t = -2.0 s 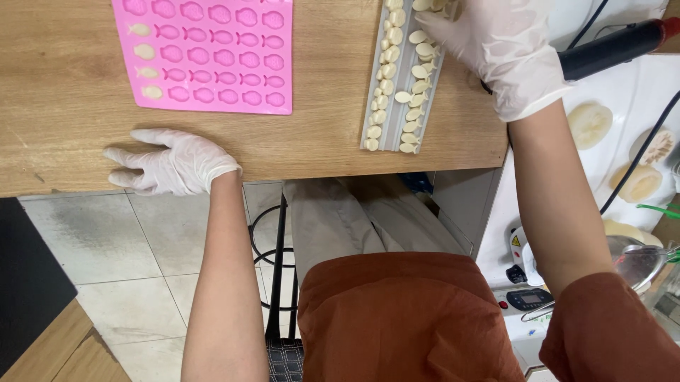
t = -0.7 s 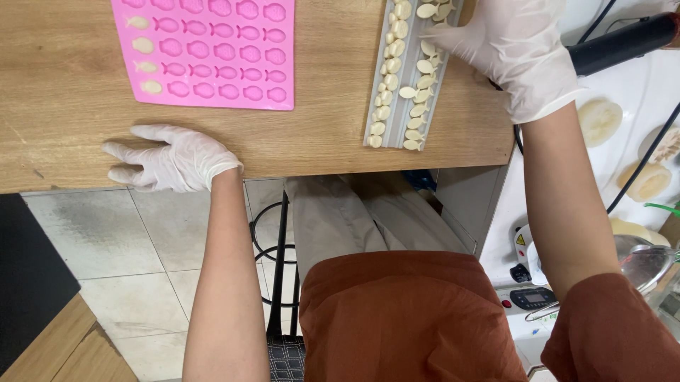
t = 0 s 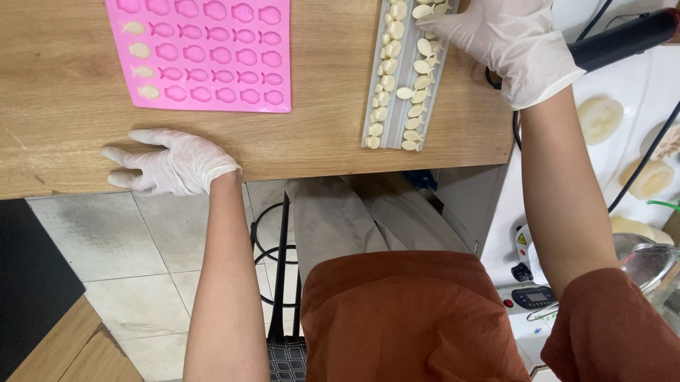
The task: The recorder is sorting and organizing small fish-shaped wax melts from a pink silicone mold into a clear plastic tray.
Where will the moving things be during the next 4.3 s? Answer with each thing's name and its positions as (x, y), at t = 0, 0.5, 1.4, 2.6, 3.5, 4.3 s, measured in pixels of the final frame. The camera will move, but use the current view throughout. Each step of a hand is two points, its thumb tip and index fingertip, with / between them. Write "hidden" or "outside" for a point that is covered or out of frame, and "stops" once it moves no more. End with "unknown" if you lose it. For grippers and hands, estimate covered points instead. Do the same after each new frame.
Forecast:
oval cream wax fish: (424, 47) (424, 47) (418, 40) (417, 67) (411, 44) (418, 49)
left hand: (131, 162)/(108, 148) (134, 135)/(106, 151) (132, 141)/(104, 155) stops
right hand: (422, 22)/(451, 5) (422, 24)/(447, 7) (424, 46)/(436, 39) (419, 88)/(433, 62) (416, 54)/(426, 43) (414, 60)/(440, 21)

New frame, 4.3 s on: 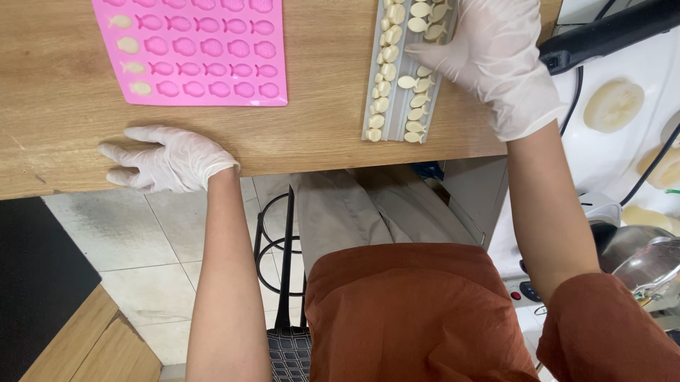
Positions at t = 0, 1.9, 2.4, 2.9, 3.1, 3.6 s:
oval cream wax fish: (406, 82) (406, 82) (406, 82) (406, 82) (406, 82) (412, 61)

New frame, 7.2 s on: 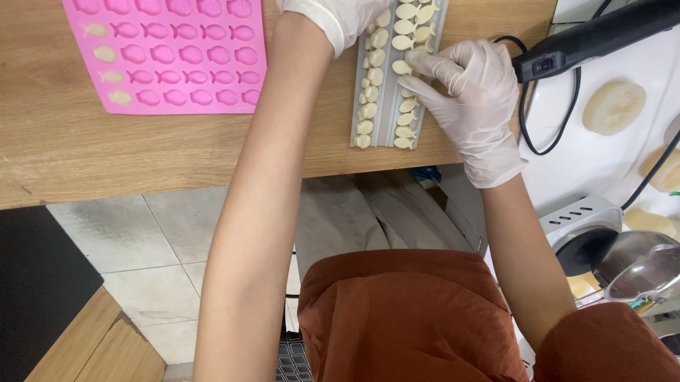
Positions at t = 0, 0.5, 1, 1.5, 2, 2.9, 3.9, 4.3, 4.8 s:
oval cream wax fish: (402, 67) (403, 58) (421, 83) stops
right hand: (406, 82)/(417, 61) (408, 71)/(418, 50) (441, 55)/(456, 34) outside (453, 24)/outside (433, 68)/(433, 48) (431, 63)/(428, 37) (435, 63)/(432, 35) (289, 183)/(286, 140)

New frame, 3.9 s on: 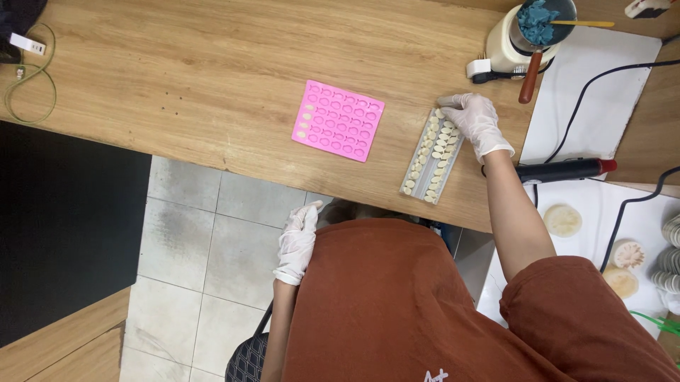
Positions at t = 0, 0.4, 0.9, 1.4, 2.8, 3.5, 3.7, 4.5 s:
pink silicone fish mold: (338, 121) (338, 121) (338, 121) (343, 115) (350, 104) (337, 94) stops
slim cream wax fish: (309, 107) (309, 107) (309, 107) (309, 107) hidden (329, 118) (323, 129) (379, 162)
left hand: (313, 210)/(320, 205) (316, 207)/(323, 202) (294, 137)/(292, 133) (314, 98)/(319, 106) (321, 99)/(326, 106) (302, 109)/(309, 106) (293, 120)/(299, 116) (376, 150)/(379, 154)
right hand: (443, 111)/(442, 102) (445, 109)/(444, 100) (372, 139)/(374, 122) (323, 125)/(332, 103) (327, 113)/(335, 105) (327, 130)/(327, 112) (320, 129)/(323, 120) (382, 160)/(389, 151)

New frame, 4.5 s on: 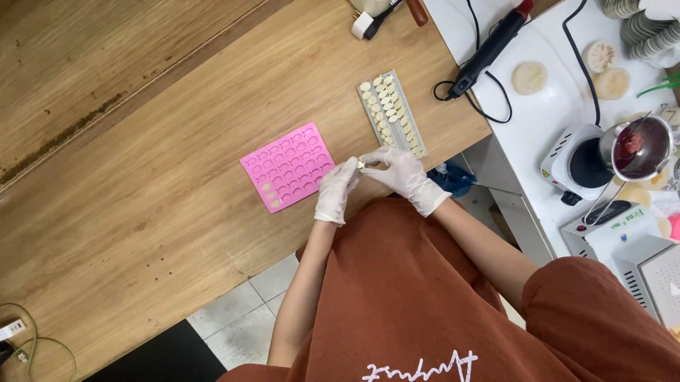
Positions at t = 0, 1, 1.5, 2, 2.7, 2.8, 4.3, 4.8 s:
pink silicone fish mold: (289, 167) (289, 167) (289, 167) (289, 167) (273, 181) (273, 180) (283, 162) (283, 162)
slim cream wax fish: (360, 166) (399, 121) (398, 121) (387, 124) stops
round cream wax fish: (267, 187) (267, 187) (267, 187) (267, 187) (267, 187) (267, 187) (280, 175) (347, 179)
left hand: (351, 162)/(356, 162) (331, 171)/(337, 169) (330, 171)/(335, 170) (305, 182)/(311, 178) (254, 199)/(262, 199) (252, 197)/(260, 198) (249, 189)/(244, 192) (338, 176)/(346, 171)
right hand: (365, 170)/(364, 157) (400, 128)/(409, 119) (401, 128)/(408, 119) (397, 128)/(403, 119) (278, 205)/(264, 189) (273, 207)/(259, 191) (282, 179)/(282, 169) (351, 187)/(345, 170)

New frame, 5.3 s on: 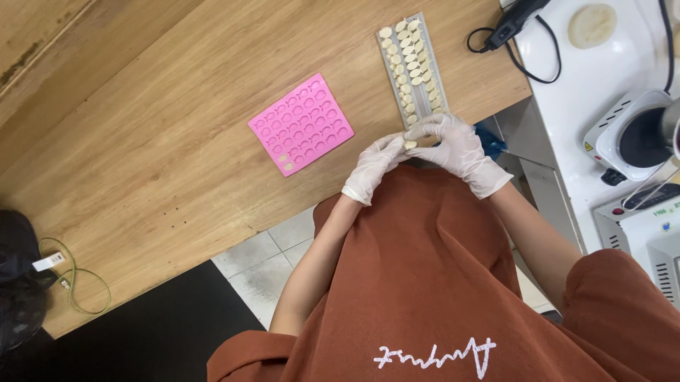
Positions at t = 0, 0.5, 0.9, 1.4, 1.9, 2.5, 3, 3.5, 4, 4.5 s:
pink silicone fish mold: (301, 124) (301, 124) (301, 124) (301, 124) (301, 124) (301, 124) (303, 134) (300, 139) (300, 138) (312, 133)
round cream wax fish: (410, 144) (415, 140) (410, 113) (411, 112) (413, 110) (418, 120) stops
slim cream wax fish: (284, 158) (284, 158) (284, 158) (284, 158) (284, 158) (284, 158) (287, 163) (290, 168) (291, 162) (295, 149)
left hand: (400, 137)/(406, 134) (412, 142)/(411, 136) (402, 144)/(398, 140) (399, 145)/(394, 139) (397, 146)/(395, 143) (280, 174)/(277, 172) (283, 165)/(290, 163) (287, 165)/(294, 166) (285, 164)/(292, 159) (286, 162)/(292, 156)
right hand: (411, 152)/(411, 136) (418, 148)/(419, 134) (414, 124)/(416, 104) (417, 120)/(418, 102) (415, 118)/(418, 98) (369, 140)/(365, 127) (293, 178)/(282, 156) (292, 175)/(287, 161) (287, 170)/(289, 157) (293, 153)/(295, 149)

